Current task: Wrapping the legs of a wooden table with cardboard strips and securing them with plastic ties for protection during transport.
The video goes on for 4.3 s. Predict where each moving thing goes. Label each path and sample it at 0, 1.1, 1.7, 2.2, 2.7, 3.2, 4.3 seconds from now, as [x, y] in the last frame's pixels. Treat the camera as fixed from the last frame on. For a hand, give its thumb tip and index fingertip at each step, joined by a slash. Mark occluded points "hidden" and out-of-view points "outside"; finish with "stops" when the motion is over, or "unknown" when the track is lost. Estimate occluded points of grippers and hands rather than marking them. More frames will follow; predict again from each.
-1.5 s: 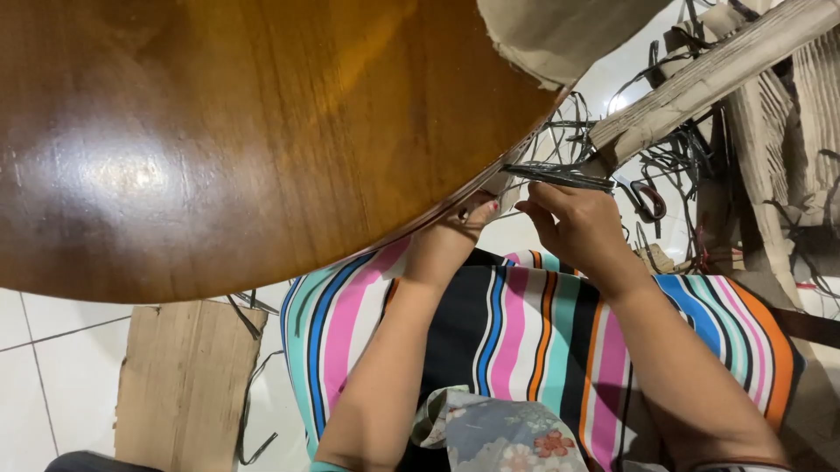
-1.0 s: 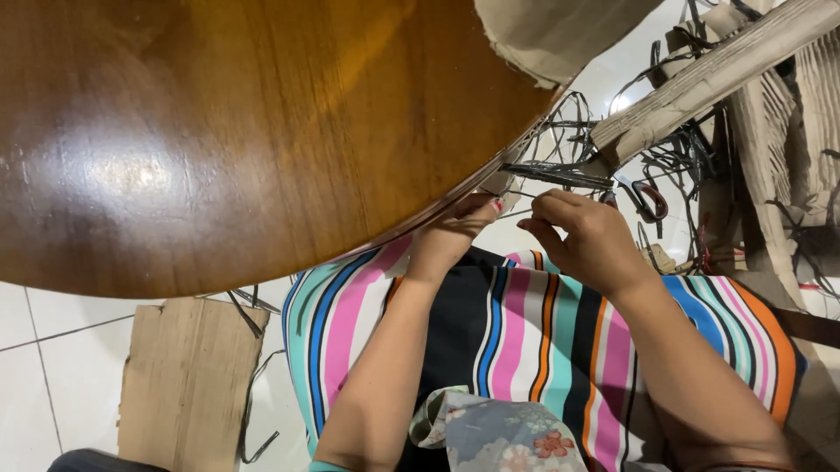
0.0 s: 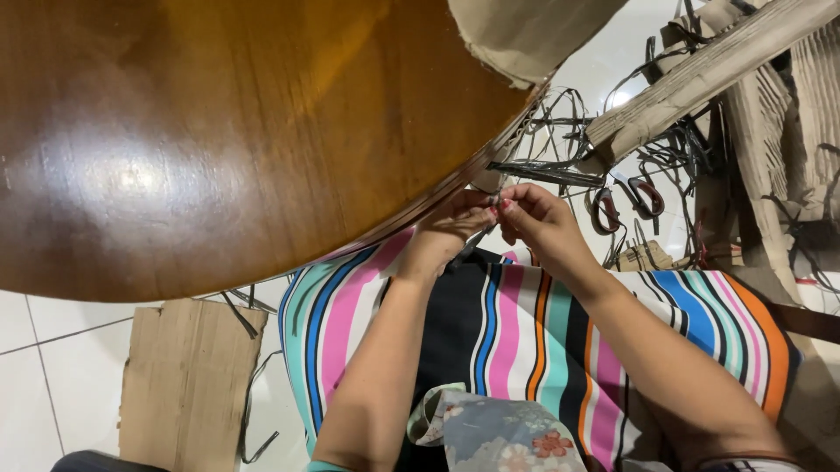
black plastic tie: [491, 218] [497, 203] [497, 200] [497, 199] [496, 199] [504, 193] [529, 169]
left hand: [500, 208]/[495, 201] [494, 203]/[482, 206] [496, 207]/[488, 206] [500, 201]/[491, 204] [495, 206]/[482, 203] [467, 205]/[460, 202] [558, 288]/[552, 267]
right hand: [504, 205]/[499, 197] [503, 210]/[498, 197] [503, 204]/[507, 186] [506, 200]/[497, 191] [501, 201]/[502, 205] [540, 166]/[537, 171] [567, 229]/[581, 208]

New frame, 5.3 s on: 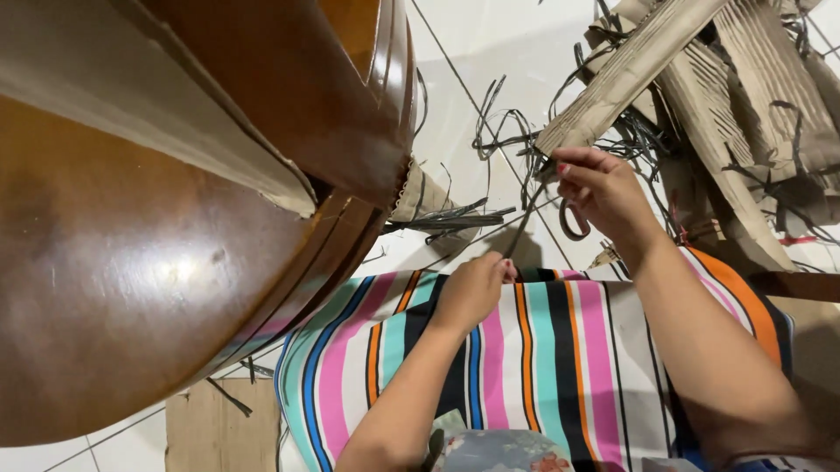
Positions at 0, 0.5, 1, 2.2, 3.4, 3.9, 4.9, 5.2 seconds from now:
black plastic tie: [528, 216] [539, 242] [520, 247] [469, 184] [473, 241] [473, 243] [473, 239] [448, 247]
left hand: [507, 263]/[509, 278] [484, 262]/[491, 281] [477, 271]/[481, 286] [411, 234]/[406, 239] [442, 280]/[447, 276] [455, 295]/[459, 296] [459, 291]/[437, 288] [460, 285]/[445, 278]
right hand: [561, 172]/[557, 154] [616, 225]/[617, 244] [549, 187]/[581, 217] [489, 186]/[479, 188] [527, 196]/[516, 218] [496, 265]/[498, 268] [492, 280]/[491, 274] [459, 270]/[462, 271]

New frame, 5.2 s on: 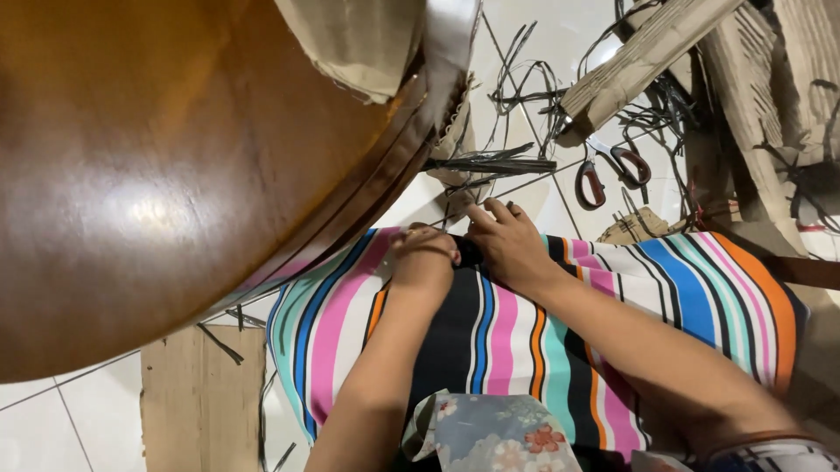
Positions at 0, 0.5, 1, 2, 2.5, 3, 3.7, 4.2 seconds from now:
black plastic tie: [458, 210] [461, 214] [488, 213] [491, 218] [482, 218] [484, 208] [481, 219] [482, 216]
left hand: [464, 251]/[448, 243] [486, 253]/[478, 246] [477, 244]/[499, 229] [485, 232]/[491, 229] [469, 213]/[469, 211] [467, 210]/[463, 207] [501, 242]/[501, 229] [464, 233]/[479, 236]
right hand: [472, 235]/[474, 237] [473, 245]/[470, 234] [498, 267]/[493, 263] [498, 229]/[494, 219] [488, 222]/[482, 223] [506, 230]/[491, 233] [502, 247]/[493, 240] [501, 223]/[504, 215]

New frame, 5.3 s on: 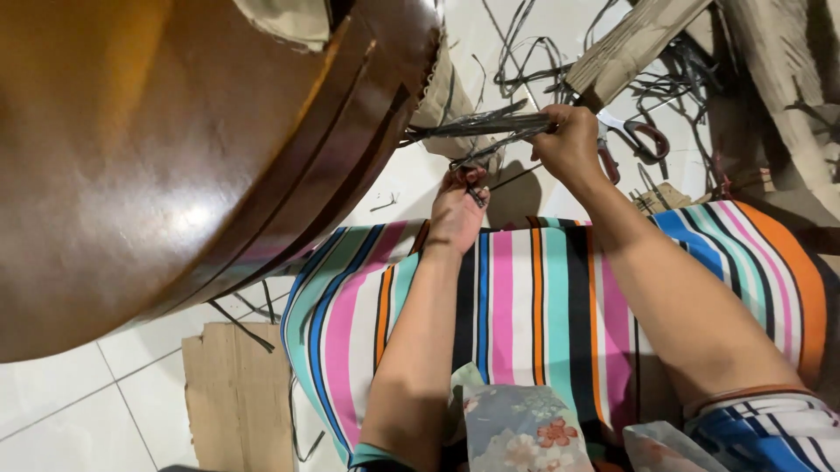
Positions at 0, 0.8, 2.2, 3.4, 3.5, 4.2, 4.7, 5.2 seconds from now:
black plastic tie: [479, 157] [472, 158] [494, 172] [495, 174] [495, 174] [494, 166] stops
left hand: [464, 170]/[462, 176] [459, 167]/[467, 179] [501, 171]/[495, 164] [493, 175]/[485, 167] [495, 173]/[487, 166] [498, 174]/[491, 166] stops
right hand: [531, 131]/[530, 132] [519, 123]/[518, 121] [510, 202]/[504, 198] [507, 177]/[506, 179] [497, 186]/[499, 188] [500, 182]/[493, 174] [499, 177]/[497, 167] [496, 170]/[498, 156]

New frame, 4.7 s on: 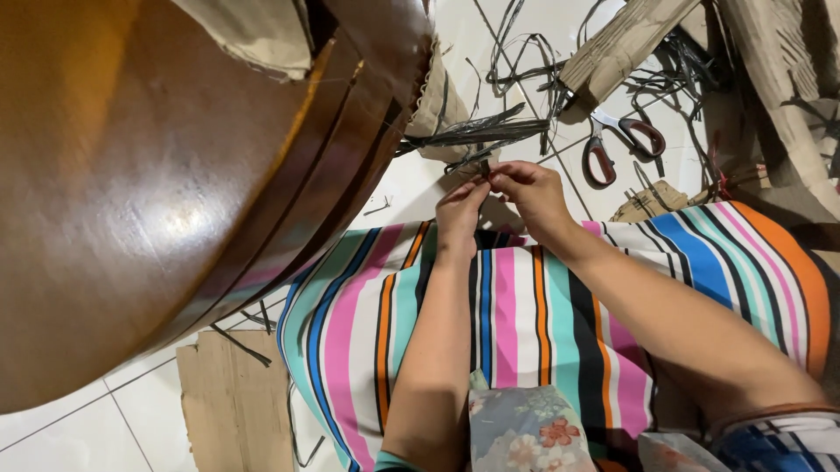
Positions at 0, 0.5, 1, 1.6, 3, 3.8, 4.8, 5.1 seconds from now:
round wooden table: [171, 164] [171, 164] [171, 164] [171, 164] [171, 164] [122, 133] [158, 131] [145, 66]
black plastic tie: [484, 168] [483, 169] [481, 177] [484, 172] [478, 169] [462, 237] stops
left hand: [493, 176]/[484, 173] [491, 177]/[487, 173] [489, 177]/[485, 174] [485, 182]/[482, 170] [504, 216]/[489, 209] [364, 285]/[281, 298] [290, 267]/[199, 252] [305, 234]/[208, 222]
right hand: [493, 179]/[491, 169] [490, 173]/[492, 158] [499, 174]/[496, 156] [498, 173]/[494, 161] [510, 194]/[501, 178] [455, 175]/[455, 125] [443, 246]/[458, 205] [460, 240]/[465, 185]

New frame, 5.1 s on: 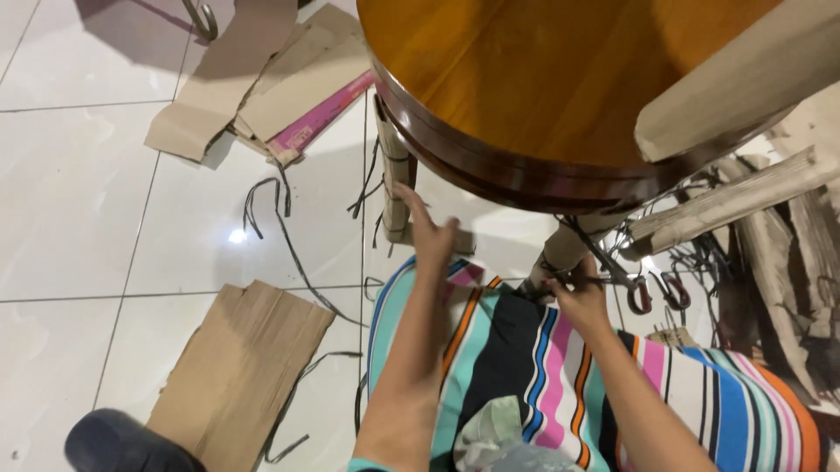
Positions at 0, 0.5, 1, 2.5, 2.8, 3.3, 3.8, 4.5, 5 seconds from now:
round wooden table: [564, 76] [542, 45] [496, 60] [355, 95] [350, 97] [382, 103] [381, 73] stops
long folded cardboard strip: [738, 199] [738, 199] [738, 199] [738, 199] [738, 199] [738, 199] [738, 199] [829, 167] [839, 160]
left hand: [454, 223]/[399, 182] [532, 321]/[519, 325] [524, 330]/[502, 324] [552, 231]/[533, 186] [542, 239]/[533, 207] [564, 263]/[569, 233] [606, 327]/[621, 310] [620, 295]/[632, 282] [605, 275]/[623, 235]
right hand: [547, 285]/[568, 248] [513, 278]/[504, 264] [438, 253]/[452, 249] [532, 202]/[546, 177] [537, 208]/[544, 189] [558, 240]/[569, 223] [615, 325]/[620, 312] [629, 262]/[665, 250] [642, 303]/[639, 264]

